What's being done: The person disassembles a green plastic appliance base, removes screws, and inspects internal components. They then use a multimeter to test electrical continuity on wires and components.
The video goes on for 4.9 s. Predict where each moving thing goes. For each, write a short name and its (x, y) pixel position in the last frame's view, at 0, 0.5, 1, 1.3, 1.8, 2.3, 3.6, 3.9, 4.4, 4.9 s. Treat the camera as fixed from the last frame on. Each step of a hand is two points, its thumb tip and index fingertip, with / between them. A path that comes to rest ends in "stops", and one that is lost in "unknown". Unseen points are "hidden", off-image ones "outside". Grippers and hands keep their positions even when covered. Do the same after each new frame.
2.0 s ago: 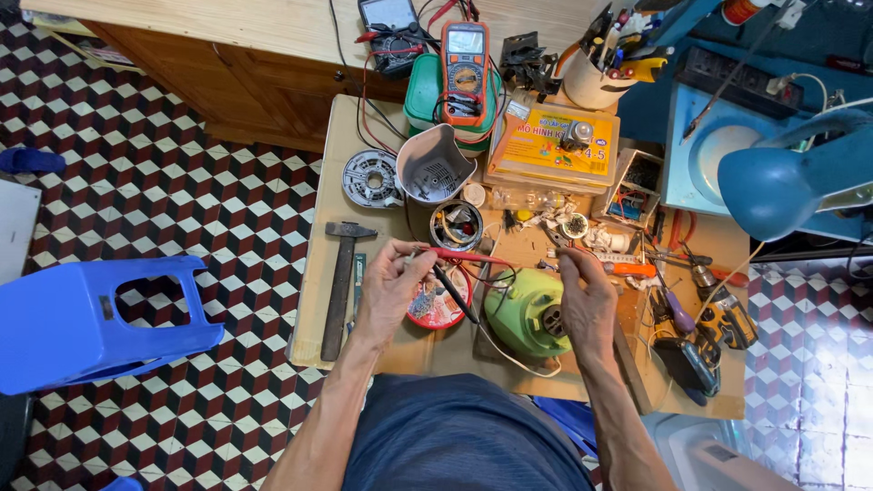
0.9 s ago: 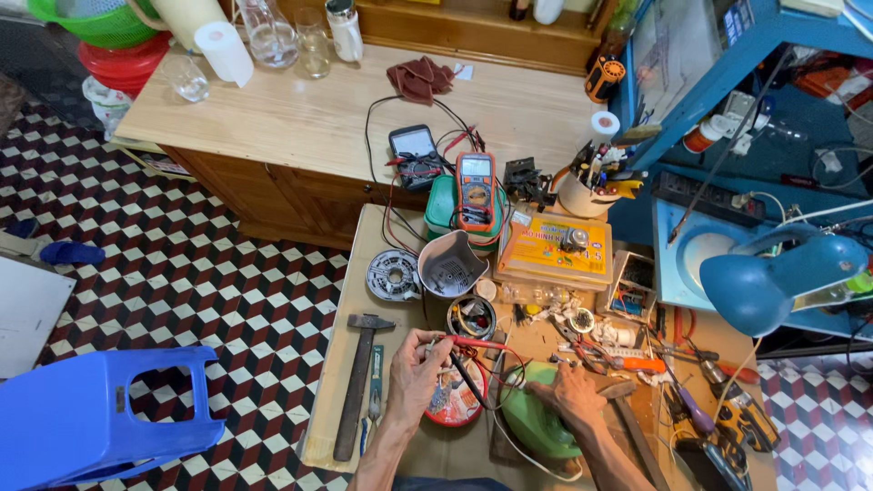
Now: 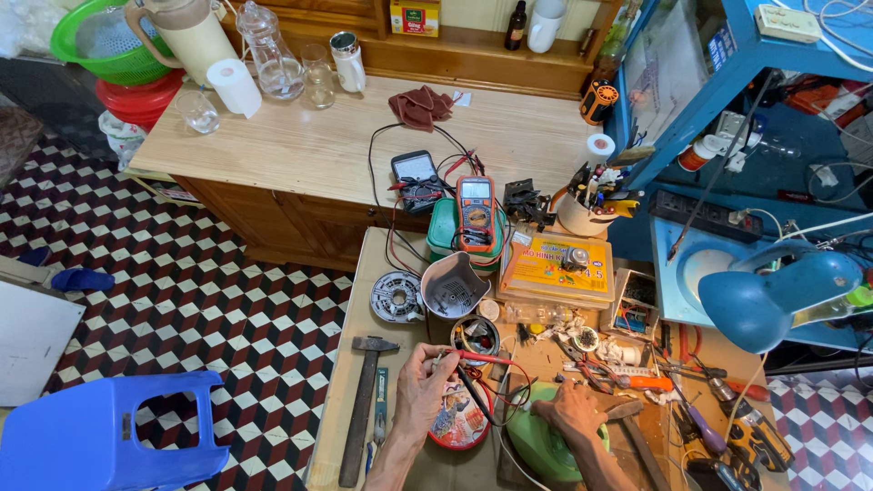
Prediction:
red multimeter probe: (479, 357) (478, 356) (480, 360) (478, 355) (474, 351) (475, 349) (499, 359) (509, 349) (475, 381) (490, 375)
black multimeter probe: (472, 390) (470, 390) (473, 392) (470, 386) (465, 381) (469, 379) (513, 396) (529, 391) (500, 374) (515, 391)
white power plug with cord: (432, 364) (430, 364) (435, 362) (433, 359) (428, 357) (429, 356) (424, 354) (412, 355) (455, 354) (478, 366)
left hand: (454, 355)/(451, 354) (452, 355)/(449, 355) (456, 359)/(453, 356) (452, 354)/(447, 352) (446, 351)/(442, 353) (448, 349)/(444, 353) (422, 339)/(433, 344) (410, 339)/(424, 335) (472, 353)/(474, 345) (498, 366)/(496, 359)
right hand: (535, 411)/(563, 395) (533, 414)/(563, 396) (535, 414)/(562, 393) (529, 412)/(559, 390) (526, 403)/(554, 387) (524, 407)/(547, 401) (499, 372)/(494, 364) (518, 359)/(507, 358) (491, 365)/(489, 358) (513, 368)/(500, 350)

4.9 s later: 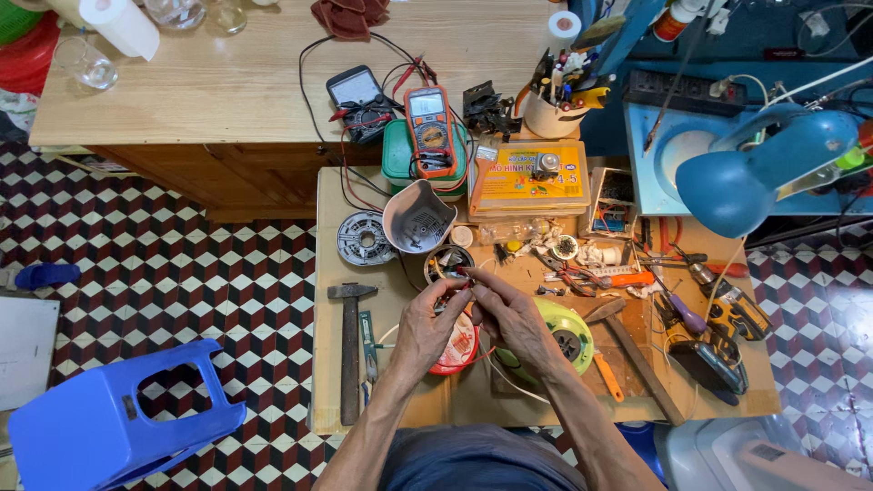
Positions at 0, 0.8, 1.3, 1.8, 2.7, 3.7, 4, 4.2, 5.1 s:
red multimeter probe: (461, 303) (483, 336) (480, 339) (466, 342) (363, 363) (334, 355) stops
black multimeter probe: (488, 314) (504, 343) (500, 348) (492, 352) (403, 343) (377, 327) (379, 323) stops
white power plug with cord: (446, 297) (471, 319) (471, 319) (459, 321) (338, 335) (302, 340) (303, 338) (302, 338) (305, 331)
left hand: (466, 294)/(465, 285) (487, 318)/(485, 312) (487, 318)/(486, 313) (478, 321)/(474, 310) (353, 320)/(362, 315) (315, 320)/(330, 319) (317, 319)/(332, 317) (317, 316)/(331, 313) (319, 310)/(331, 304)
right hand: (483, 291)/(468, 275) (504, 322)/(486, 298) (505, 330)/(491, 304) (494, 327)/(480, 303) (376, 320)/(358, 303) (344, 309)/(322, 301) (345, 306)/(325, 297) (345, 306)/(324, 296) (346, 303)/(326, 290)

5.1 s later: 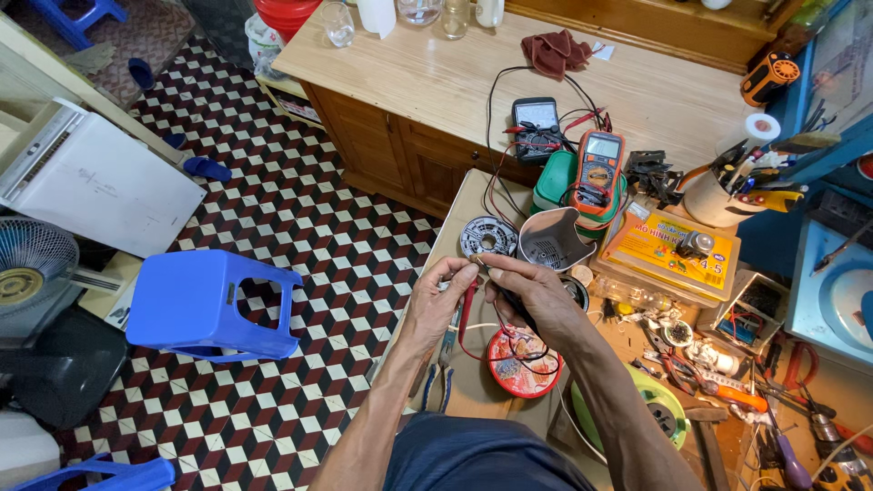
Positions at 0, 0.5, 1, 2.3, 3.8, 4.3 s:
red multimeter probe: (467, 308) (459, 309) (457, 309) (417, 330) (361, 268) (334, 274)
black multimeter probe: (517, 304) (515, 304) (514, 305) (461, 352) (358, 306) (329, 322)
white power plug with cord: (450, 282) (448, 281) (448, 279) (416, 304) (359, 239) (347, 248)
left hand: (472, 270)/(478, 272) (474, 272)/(476, 270) (476, 273)/(474, 272) (437, 306)/(444, 301) (368, 254)/(380, 259) (347, 268)/(360, 271)
right hand: (497, 274)/(479, 258) (498, 274)/(479, 259) (495, 272)/(478, 261) (454, 318)/(453, 297) (375, 280)/(393, 263) (350, 298)/(376, 284)

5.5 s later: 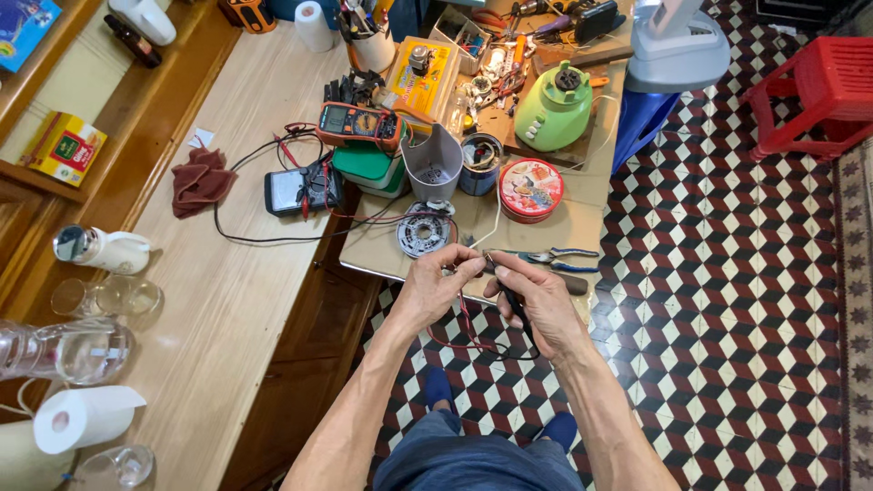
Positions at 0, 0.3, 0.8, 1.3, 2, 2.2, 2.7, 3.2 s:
red multimeter probe: (460, 289) (436, 286) (422, 287) (486, 294) (629, 236) (698, 168) (712, 12) outside
black multimeter probe: (516, 303) (480, 301) (469, 304) (501, 300) (644, 258) (695, 202) (716, 53) (730, 2)
white power plug with cord: (454, 265) (427, 262) (416, 265) (454, 257) (509, 260) (516, 241) (469, 219) hidden
left hand: (480, 263)/(480, 263) (448, 264)/(449, 262) (436, 266)/(441, 267) (468, 252)/(469, 250) (498, 239)/(515, 232) (505, 217)/(515, 219) (457, 206)/(466, 202) (553, 151)/(523, 125)
right hand: (503, 272)/(490, 256) (473, 271)/(462, 255) (463, 276)/(452, 260) (488, 272)/(488, 255) (646, 220)/(630, 217) (722, 160)/(703, 157) outside outside

